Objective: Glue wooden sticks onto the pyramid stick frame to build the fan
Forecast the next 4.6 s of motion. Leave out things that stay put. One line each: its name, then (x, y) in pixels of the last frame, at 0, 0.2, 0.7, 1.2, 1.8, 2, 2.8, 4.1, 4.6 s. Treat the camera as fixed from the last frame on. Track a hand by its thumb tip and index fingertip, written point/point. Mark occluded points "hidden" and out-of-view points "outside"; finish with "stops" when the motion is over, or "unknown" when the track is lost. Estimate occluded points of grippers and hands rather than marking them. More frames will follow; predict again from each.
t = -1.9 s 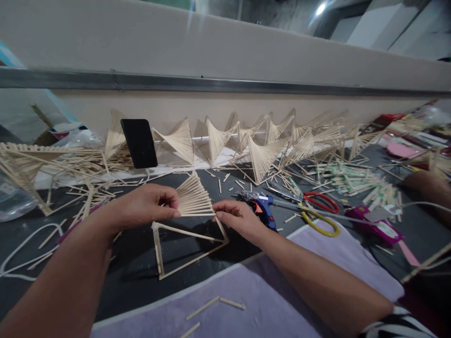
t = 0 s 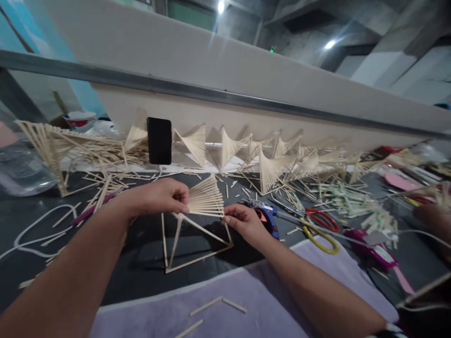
blue hot glue gun: (266, 216) (266, 216) (266, 216) (266, 216) (266, 216) (266, 216) (266, 216) (273, 217) (276, 220)
left hand: (186, 211)/(183, 210) (188, 211)/(182, 210) (188, 210)/(183, 210) (189, 211)/(182, 211) (189, 211)/(184, 210) (188, 211)/(184, 210) (163, 184)/(160, 185) (231, 267)/(228, 270) (219, 243)/(211, 228)
right hand: (224, 219)/(222, 215) (224, 219)/(223, 215) (225, 218)/(223, 215) (225, 218)/(223, 215) (225, 219)/(222, 215) (224, 219)/(222, 215) (225, 219)/(222, 214) (271, 219)/(276, 225) unknown

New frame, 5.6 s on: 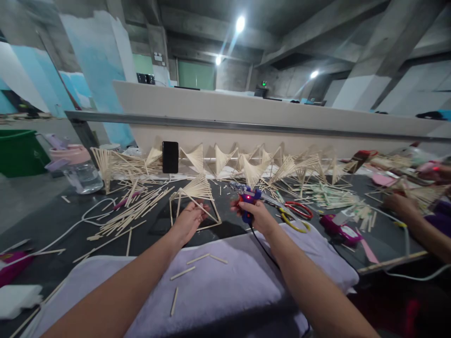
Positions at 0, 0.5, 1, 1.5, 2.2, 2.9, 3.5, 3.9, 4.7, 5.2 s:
blue hot glue gun: (248, 200) (241, 203) (237, 204) (238, 205) (237, 204) (246, 206) (246, 217) stops
left hand: (205, 208)/(204, 202) (205, 198)/(205, 199) (208, 197)/(205, 197) (208, 197)/(206, 197) (207, 197)/(205, 196) (209, 197)/(208, 195) (208, 198)/(207, 198) (208, 197)/(208, 195) (206, 212)/(205, 208) (174, 192)/(176, 195)
right hand: (240, 204)/(237, 201) (232, 210)/(232, 209) (230, 212)/(233, 219) (229, 210)/(235, 221) (229, 210)/(238, 226) (239, 204)/(239, 212) (246, 206)/(254, 216) (214, 200)/(212, 200) stops

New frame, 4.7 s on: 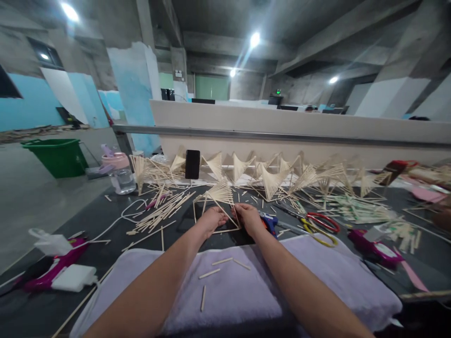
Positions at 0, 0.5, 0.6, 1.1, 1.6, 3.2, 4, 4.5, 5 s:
left hand: (229, 216)/(228, 212) (204, 195)/(204, 198) (197, 188)/(196, 190) (205, 192)/(203, 197) (206, 194)/(204, 197) (204, 195)/(203, 194) (204, 195)/(203, 195) (204, 195)/(202, 195) (218, 219)/(213, 225)

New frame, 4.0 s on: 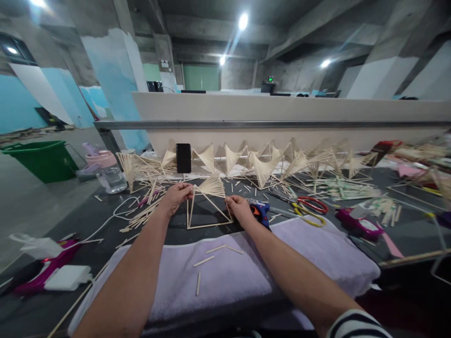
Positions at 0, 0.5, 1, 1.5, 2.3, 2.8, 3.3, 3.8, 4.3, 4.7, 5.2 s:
blue hot glue gun: (260, 211) (260, 211) (260, 211) (260, 211) (259, 208) (258, 206) (260, 210) (265, 197) (254, 195) stops
left hand: (194, 188)/(193, 188) (194, 187)/(193, 188) (208, 210)/(203, 216) (224, 198)/(221, 197) (227, 196)/(226, 194) stops
right hand: (226, 198)/(226, 203) (226, 198)/(226, 203) (227, 197)/(226, 202) (227, 197)/(228, 199) (245, 182)/(245, 190) (255, 211)/(266, 211) (264, 211)/(265, 214) (261, 210)/(261, 196) (251, 201)/(248, 202) stops

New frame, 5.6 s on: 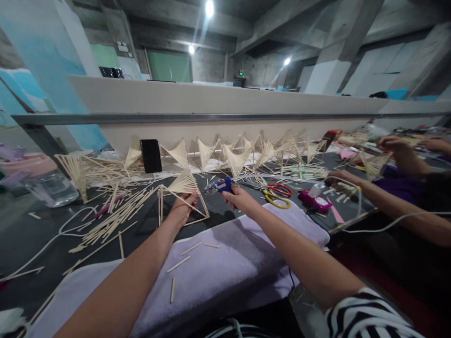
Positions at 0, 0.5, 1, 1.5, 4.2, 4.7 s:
blue hot glue gun: (225, 186) (225, 186) (228, 190) (231, 191) (241, 206) (241, 206)
right hand: (222, 193)/(223, 194) (222, 192)/(221, 194) (224, 197)/(224, 197) (226, 196)/(225, 194) (197, 195)/(204, 193) (196, 196)/(203, 193)

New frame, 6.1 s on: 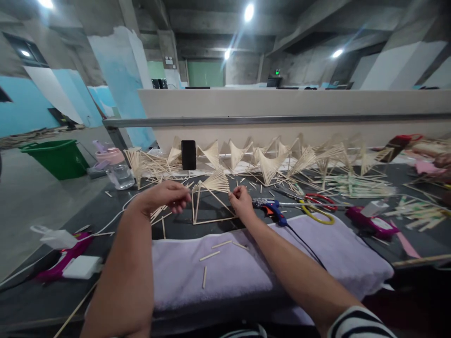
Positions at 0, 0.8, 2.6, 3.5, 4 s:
left hand: (191, 198)/(193, 198) (197, 199)/(195, 202) (180, 195)/(178, 192) unknown

